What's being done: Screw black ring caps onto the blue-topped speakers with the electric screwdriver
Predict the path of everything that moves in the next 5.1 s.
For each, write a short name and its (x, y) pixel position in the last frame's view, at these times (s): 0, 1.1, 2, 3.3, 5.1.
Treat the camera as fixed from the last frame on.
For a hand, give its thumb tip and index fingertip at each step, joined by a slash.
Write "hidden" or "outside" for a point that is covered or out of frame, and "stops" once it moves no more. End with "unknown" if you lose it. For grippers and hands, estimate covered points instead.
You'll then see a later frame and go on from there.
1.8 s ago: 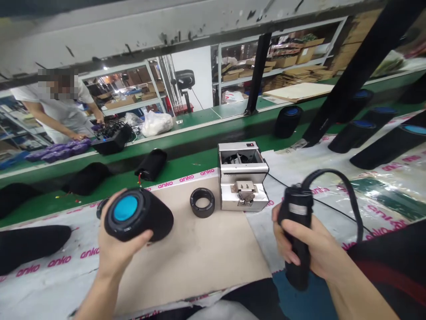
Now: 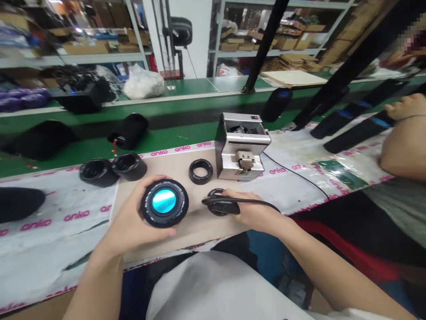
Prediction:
black electric screwdriver: hidden (192, 177) (192, 177) hidden (397, 51)
black blue-topped speaker: (164, 204) (171, 200) (173, 197) (174, 199) (218, 187)
black ring cap: hidden (170, 198) (171, 196) (174, 196) (219, 184)
left hand: (178, 224)/(165, 177) (191, 221)/(157, 171) (189, 221)/(162, 170) (191, 211)/(168, 177) (232, 201)/(212, 165)

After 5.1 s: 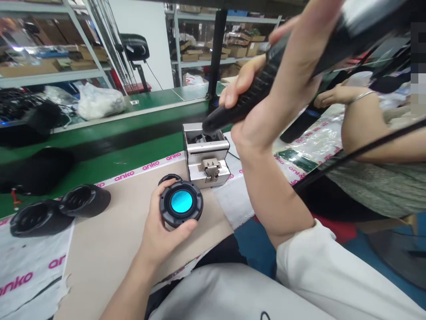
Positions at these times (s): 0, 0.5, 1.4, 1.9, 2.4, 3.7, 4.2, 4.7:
black electric screwdriver: (286, 67) (253, 105) (228, 91) (204, 78) (256, 94) hidden hidden hidden
black blue-topped speaker: (181, 205) (181, 204) (181, 205) (181, 204) (181, 205) (174, 204) (173, 213) (181, 205)
black ring cap: (181, 203) (181, 203) (181, 202) (181, 202) (181, 202) (174, 202) (171, 212) (181, 202)
right hand: (275, 46)/(245, 58) (242, 89)/(233, 127) unknown

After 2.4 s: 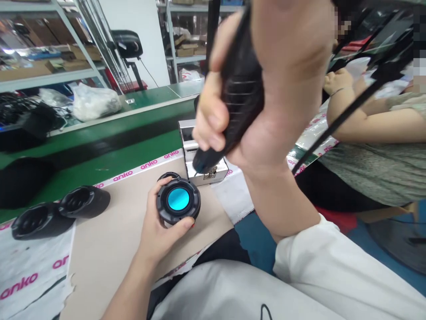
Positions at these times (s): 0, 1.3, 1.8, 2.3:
black blue-topped speaker: (178, 203) (172, 203) (171, 212) (179, 203)
black ring cap: (178, 200) (172, 201) (169, 210) (178, 200)

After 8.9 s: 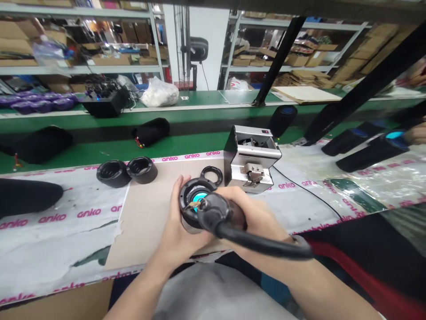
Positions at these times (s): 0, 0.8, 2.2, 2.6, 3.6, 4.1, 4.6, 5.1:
black electric screwdriver: (220, 214) (267, 182) (223, 189) (218, 191) (418, 134) (333, 125) (382, 109) (309, 109)
black blue-topped speaker: (195, 204) (198, 207) (200, 201) (199, 203) (215, 199) (224, 196) stops
black ring cap: (198, 196) (220, 186) (200, 199) (199, 201) (217, 196) (225, 194) stops
right hand: (212, 227)/(207, 204) (228, 215)/(230, 164) (207, 219)/(211, 179) (212, 217)/(209, 185) outside/(376, 128) (341, 104)/(298, 129) unknown

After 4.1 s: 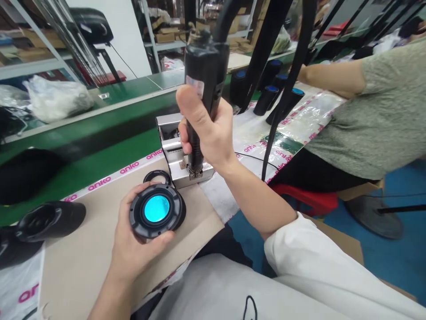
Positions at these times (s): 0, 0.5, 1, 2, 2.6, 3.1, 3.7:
black electric screwdriver: (202, 98) (207, 64) hidden (196, 111) hidden hidden (207, 65)
black blue-topped speaker: (158, 212) (155, 213) (154, 212) (155, 213) (150, 210) (150, 226) (153, 214)
black ring cap: (156, 210) (156, 209) (155, 207) (155, 208) (153, 204) (153, 218) (155, 205)

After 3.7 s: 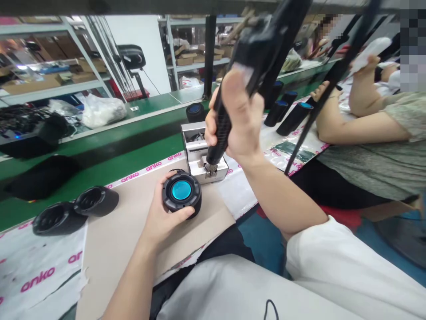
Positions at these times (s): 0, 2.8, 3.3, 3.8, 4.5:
black electric screwdriver: (236, 93) (273, 175) (261, 188) (256, 187) (261, 193)
black blue-topped speaker: (182, 194) (105, 137) (119, 140) (126, 141) (126, 141)
black ring cap: (181, 190) (108, 115) hidden hidden hidden
left hand: (195, 206)/(176, 174) (126, 135)/(113, 133) unknown
right hand: (226, 61)/(217, 108) (279, 151)/(259, 170) (267, 166)/(252, 179) (259, 167)/(249, 178) (265, 166)/(252, 179)

